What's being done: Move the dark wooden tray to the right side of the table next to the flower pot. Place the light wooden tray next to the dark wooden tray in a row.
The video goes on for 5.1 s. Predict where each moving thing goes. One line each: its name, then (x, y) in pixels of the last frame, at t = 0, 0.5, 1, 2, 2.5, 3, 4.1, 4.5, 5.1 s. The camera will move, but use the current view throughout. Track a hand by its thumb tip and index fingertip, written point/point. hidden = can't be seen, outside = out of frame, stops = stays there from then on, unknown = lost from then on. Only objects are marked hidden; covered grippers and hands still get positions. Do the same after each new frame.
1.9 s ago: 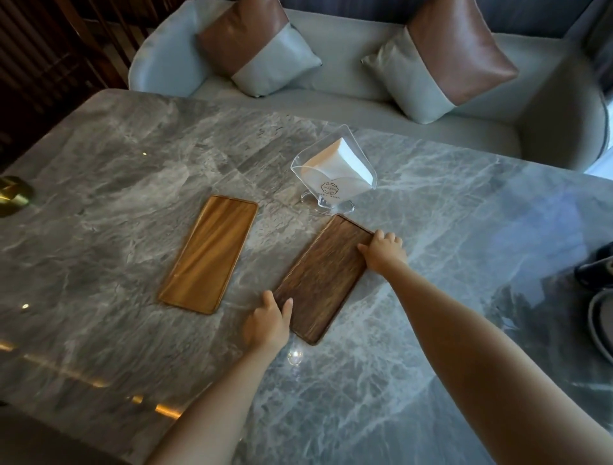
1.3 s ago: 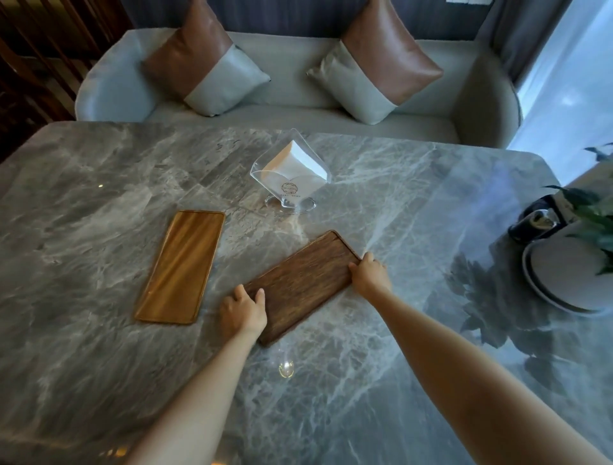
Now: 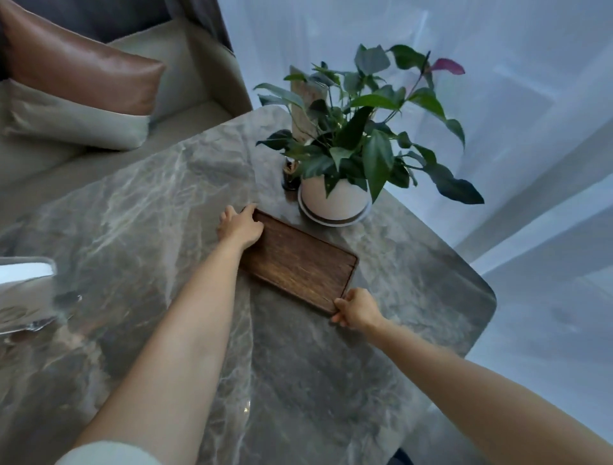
dark wooden tray: (297, 263) (302, 249) (300, 243) (296, 236) stops
light wooden tray: outside outside outside outside outside outside (43, 439) (168, 346) (248, 284)
left hand: (258, 221)/(251, 203) (272, 211)/(262, 191) (281, 212)/(267, 190) (49, 384)/(14, 356) outside outside outside (94, 309)/(89, 306) (193, 249)/(181, 253)
right hand: (338, 300)/(341, 307) (332, 288)/(334, 297) (323, 282)/(328, 293) (101, 345)/(129, 282) outside outside (106, 454)/outside (226, 364)/(214, 386) (303, 295)/(299, 304)

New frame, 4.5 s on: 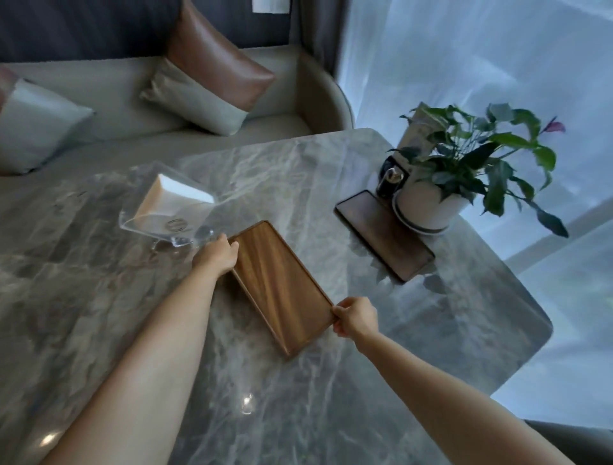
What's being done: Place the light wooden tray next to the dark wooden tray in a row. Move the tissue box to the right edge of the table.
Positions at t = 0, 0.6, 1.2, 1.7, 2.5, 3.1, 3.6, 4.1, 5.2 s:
light wooden tray: (282, 287) (342, 259) (346, 256) (346, 255) (339, 241) stops
clear acrylic tissue holder: (170, 209) (170, 209) (170, 209) (170, 209) (170, 209) (177, 208) (231, 245) (312, 306) (558, 279)
left hand: (233, 241)/(221, 239) (303, 220)/(288, 221) (306, 220)/(293, 219) (302, 227)/(286, 213) (159, 226)/(114, 185) (171, 221)/(139, 190) (217, 262)/(198, 233) (299, 325)/(281, 287) (543, 276)/(548, 243)
right hand: (336, 309)/(332, 319) (393, 278)/(389, 283) (401, 272)/(401, 276) (396, 257)/(399, 261) (204, 215)/(217, 161) (192, 217)/(194, 174) (244, 256)/(252, 221) (326, 321)/(336, 278) (567, 292)/(602, 277)

